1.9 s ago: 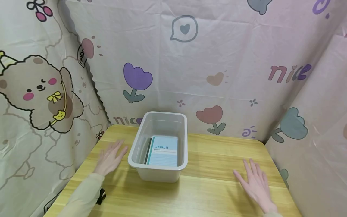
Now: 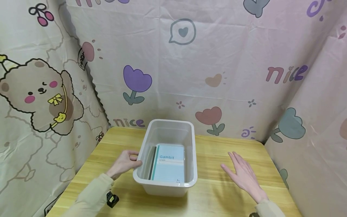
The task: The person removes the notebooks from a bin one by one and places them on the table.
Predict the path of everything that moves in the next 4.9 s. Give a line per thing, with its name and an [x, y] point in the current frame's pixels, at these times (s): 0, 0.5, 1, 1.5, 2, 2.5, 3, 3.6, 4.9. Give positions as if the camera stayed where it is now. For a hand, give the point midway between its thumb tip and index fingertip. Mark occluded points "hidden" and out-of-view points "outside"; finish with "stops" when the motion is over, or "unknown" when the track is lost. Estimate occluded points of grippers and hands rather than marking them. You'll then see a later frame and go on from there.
white plastic bin: [168, 157] [174, 164] [175, 166] [176, 167] [177, 167] stops
blue Gambit notebook: [169, 164] [174, 172] [176, 175] [176, 175] [176, 175] [176, 175] [176, 175] [176, 176] [175, 172]
left hand: [137, 161] [142, 169] [144, 170] [146, 169] stops
right hand: [224, 160] [215, 153] [202, 146] [188, 141] [171, 140] [163, 142] [160, 151] [162, 162] [161, 156]

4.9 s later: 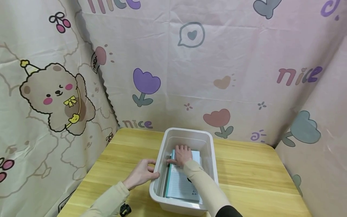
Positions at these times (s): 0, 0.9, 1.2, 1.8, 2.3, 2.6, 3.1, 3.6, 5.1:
blue Gambit notebook: [184, 174] [187, 167] [189, 163] [193, 149] [213, 132] [234, 139] [241, 158] [227, 168] [226, 172]
right hand: [169, 158] [171, 150] [172, 147] [174, 131] [194, 114] [214, 121] [223, 139] [213, 153] [213, 143]

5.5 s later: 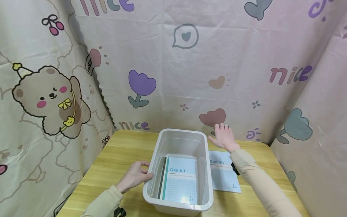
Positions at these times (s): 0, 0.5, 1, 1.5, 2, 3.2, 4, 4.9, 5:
right hand: [210, 134] [199, 127] [182, 128] [170, 138] [166, 150] [166, 167] [168, 166] [163, 163] [162, 163]

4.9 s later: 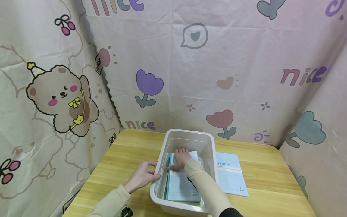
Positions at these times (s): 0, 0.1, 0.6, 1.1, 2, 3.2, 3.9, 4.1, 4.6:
blue Gambit notebook: [184, 175] [184, 175] [188, 171] [190, 166] [195, 148] [256, 156] [268, 171] [269, 172] [265, 176]
right hand: [169, 163] [168, 163] [171, 157] [172, 151] [175, 131] [235, 139] [248, 155] [250, 155] [248, 153]

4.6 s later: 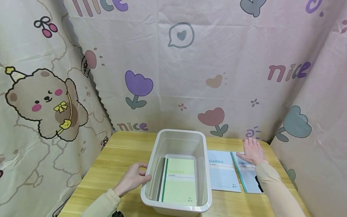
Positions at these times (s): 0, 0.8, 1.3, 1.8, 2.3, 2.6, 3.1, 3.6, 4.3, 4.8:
right hand: [239, 149] [230, 144] [214, 139] [195, 137] [174, 141] [168, 145] [164, 152] [164, 164] [166, 167] [166, 166]

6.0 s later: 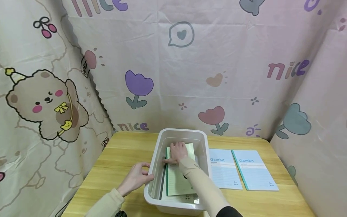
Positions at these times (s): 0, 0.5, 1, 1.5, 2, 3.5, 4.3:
green Gambit notebook: [181, 169] [181, 162] [184, 154] [201, 139] [237, 157] [231, 183] [231, 183]
right hand: [164, 158] [165, 148] [165, 137] [184, 121] [220, 137] [211, 150] [191, 139]

